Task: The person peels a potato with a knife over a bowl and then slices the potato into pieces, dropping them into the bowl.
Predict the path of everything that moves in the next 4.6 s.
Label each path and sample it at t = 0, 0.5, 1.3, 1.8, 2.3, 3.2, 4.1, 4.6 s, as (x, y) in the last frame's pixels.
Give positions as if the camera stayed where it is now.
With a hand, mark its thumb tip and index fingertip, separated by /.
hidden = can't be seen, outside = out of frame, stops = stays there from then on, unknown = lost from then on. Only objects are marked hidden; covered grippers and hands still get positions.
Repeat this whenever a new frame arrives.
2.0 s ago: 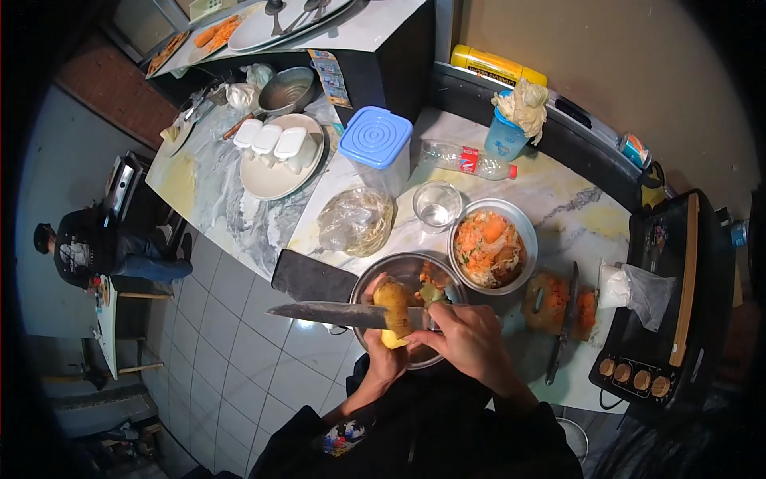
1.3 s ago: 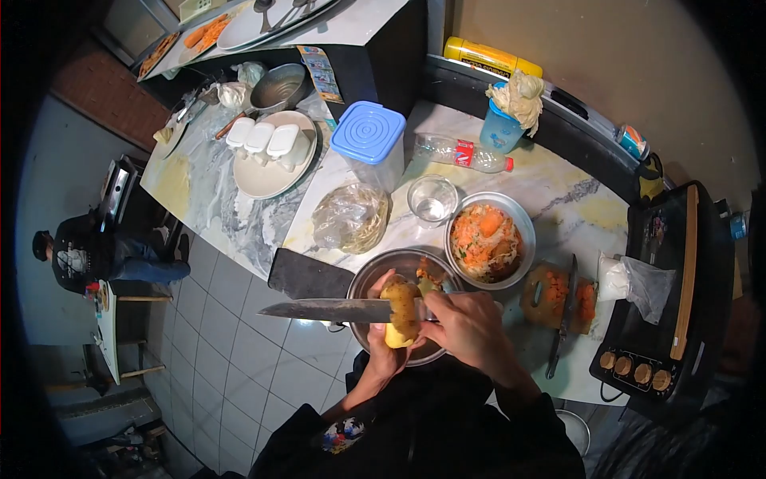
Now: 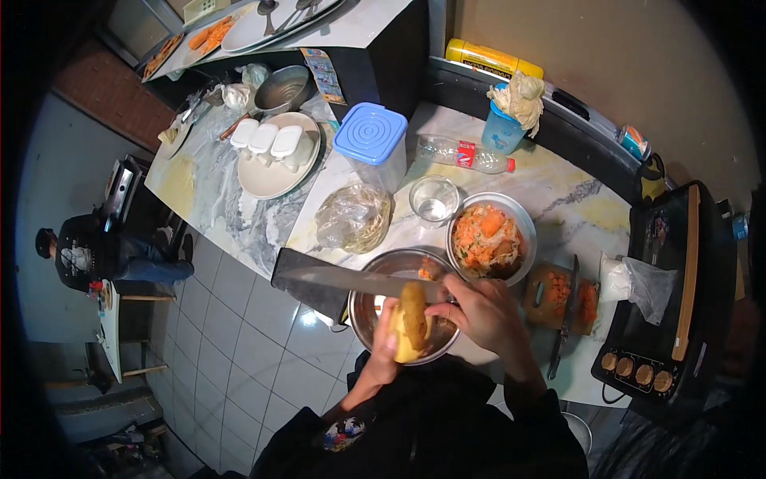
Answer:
yellow potato: (408, 328) (389, 303) (411, 305) (436, 309) (457, 311) (455, 326) (422, 319) (412, 316)
large kitchen knife: (377, 285) (407, 268) (404, 258) (454, 248) (488, 252) (474, 263) (429, 261) (429, 259)
left hand: (394, 336)/(401, 287) (383, 305)/(379, 269) (406, 297)/(404, 274) (368, 288)/(391, 260) (406, 313)/(403, 275) (377, 316)/(377, 282) (425, 352)/(422, 295) (415, 342)/(417, 293)
right hand: (425, 315)/(450, 297) (443, 298)/(462, 295) (404, 337)/(422, 265) (430, 339)/(437, 279) (455, 340)/(463, 276) (444, 352)/(465, 291) (416, 341)/(427, 286) (427, 324)/(431, 296)

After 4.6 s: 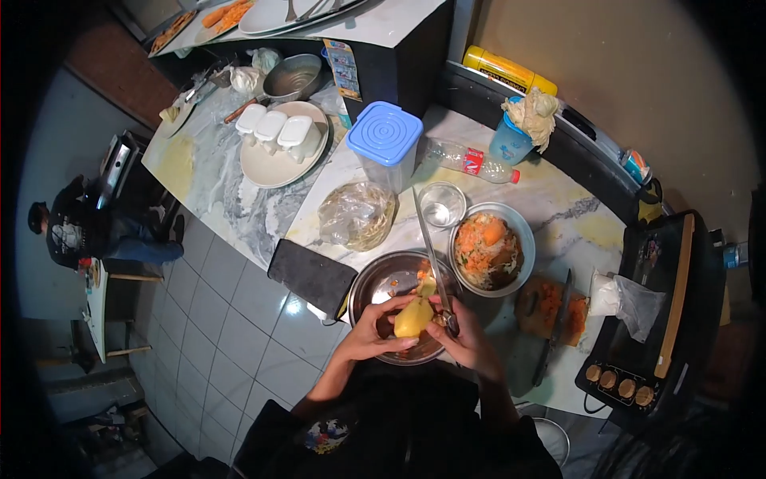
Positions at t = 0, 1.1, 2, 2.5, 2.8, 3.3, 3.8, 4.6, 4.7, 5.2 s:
yellow potato: (413, 319) (417, 336) (407, 332) (412, 331) (411, 334) (414, 337) (416, 342) (418, 352) (414, 347) (392, 318)
large kitchen knife: (433, 263) (394, 341) (385, 343) (383, 339) (384, 341) (383, 340) (384, 342) (389, 319) (389, 321) (389, 304)
left hand: (415, 344)/(418, 296) (423, 369)/(424, 311) (423, 380)/(414, 300) (424, 368)/(427, 323) (429, 377)/(426, 333) (435, 377)/(428, 339) (437, 386)/(425, 356) (438, 392)/(426, 318) (435, 386)/(418, 312) (420, 349)/(385, 286)
right hand: (427, 327)/(431, 300) (433, 364)/(441, 316) (421, 362)/(433, 317) (419, 359)/(434, 313) (417, 359)/(435, 313) (417, 357)/(434, 311) (427, 365)/(437, 315) (432, 352)/(441, 304) (435, 350)/(440, 305) (431, 341)/(435, 315)

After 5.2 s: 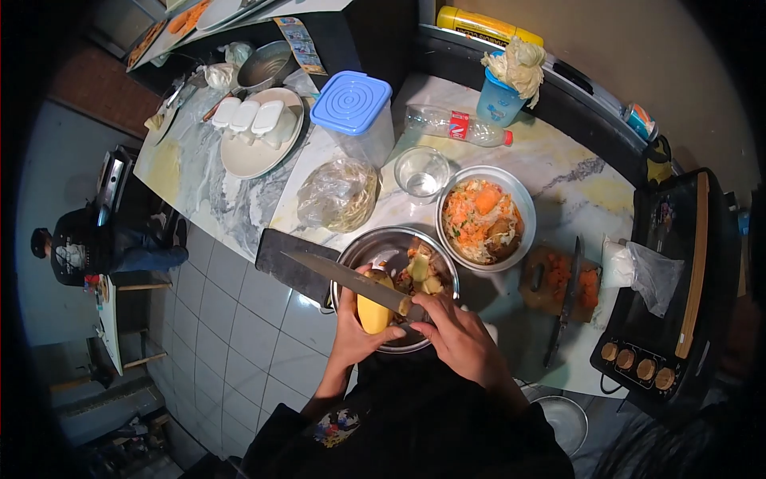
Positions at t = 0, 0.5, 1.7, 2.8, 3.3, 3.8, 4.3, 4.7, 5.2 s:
yellow potato: (375, 303) (382, 303) (382, 312) (386, 314) (388, 319) (386, 321) (383, 319) (380, 316) (390, 324)
large kitchen knife: (365, 287) (369, 292) (369, 324) (367, 325) (365, 329) (365, 328) (363, 324) (360, 319) (366, 322)
left hand: (406, 336)/(367, 267) (398, 323)/(376, 273) (400, 339)/(380, 277) (414, 339)/(384, 284) (406, 344)/(392, 292) (405, 345)/(385, 294) (403, 341)/(380, 294) (400, 340)/(379, 290) (411, 351)/(393, 306)
right hand: (416, 327)/(418, 297) (414, 334)/(408, 295) (409, 344)/(414, 301) (412, 348)/(415, 302) (412, 352)/(417, 307) (413, 351)/(417, 304) (412, 346)/(415, 302) (406, 342)/(410, 296) (420, 349)/(418, 304)

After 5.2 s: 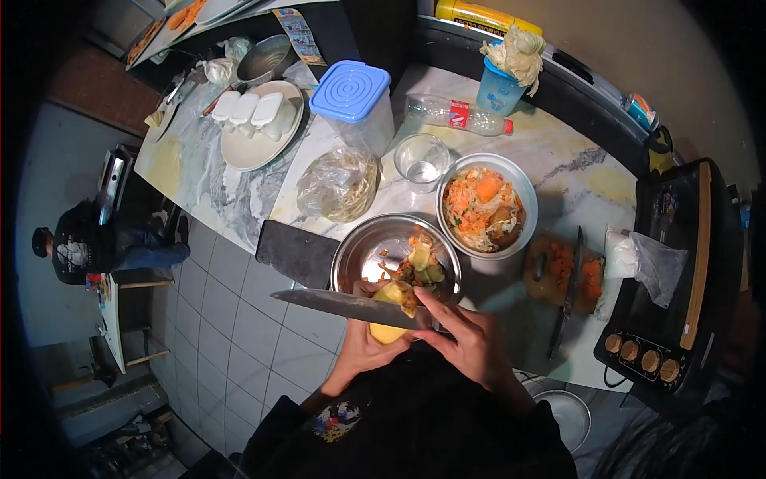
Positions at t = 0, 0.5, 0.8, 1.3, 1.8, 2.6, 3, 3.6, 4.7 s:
large kitchen knife: (366, 310) (371, 309) (363, 300) (365, 307) (363, 317) (359, 326) (364, 320) (402, 248) (425, 240)
left hand: (413, 340)/(394, 295) (407, 336)/(387, 294) (414, 334)/(400, 295) (409, 344)/(398, 295) (409, 347)/(404, 300) (396, 357)/(408, 307) (392, 355)/(410, 308) (397, 350)/(407, 299) (425, 316)/(390, 280)
right hand: (421, 337)/(419, 291) (418, 336)/(423, 291) (424, 333)/(421, 286) (425, 332)/(419, 290) (425, 340)/(419, 294) (418, 339)/(406, 297) (423, 329)/(411, 296) (447, 297)/(431, 295) (407, 319)/(423, 283)

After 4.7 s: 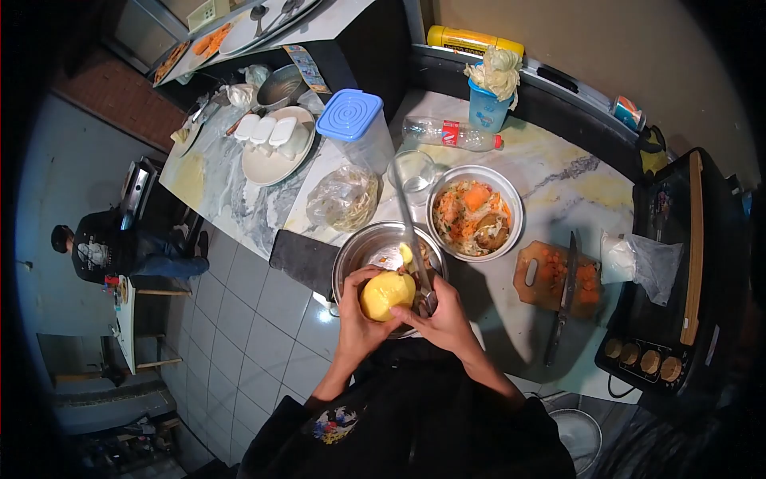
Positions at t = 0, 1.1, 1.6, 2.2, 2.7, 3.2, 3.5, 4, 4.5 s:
yellow potato: (388, 296) (430, 289) (415, 294) (394, 310) (387, 297) stops
large kitchen knife: (410, 239) (469, 239) (453, 235) (413, 246) (368, 311) stops
left hand: (410, 309)/(378, 273) (373, 275)/(383, 247) (377, 278)/(396, 273) (375, 293)/(398, 286) (365, 276)/(386, 276) (363, 278)/(384, 282) (364, 277)/(384, 281) (365, 278)/(385, 280) (360, 275)/(386, 277)
right hand: (393, 310)/(409, 279) (432, 303)/(444, 266) (416, 316)/(429, 274) (404, 331)/(407, 290) (407, 335)/(407, 285) (404, 331)/(398, 286) (402, 333)/(396, 286) (406, 333)/(399, 289) (407, 334)/(404, 286)

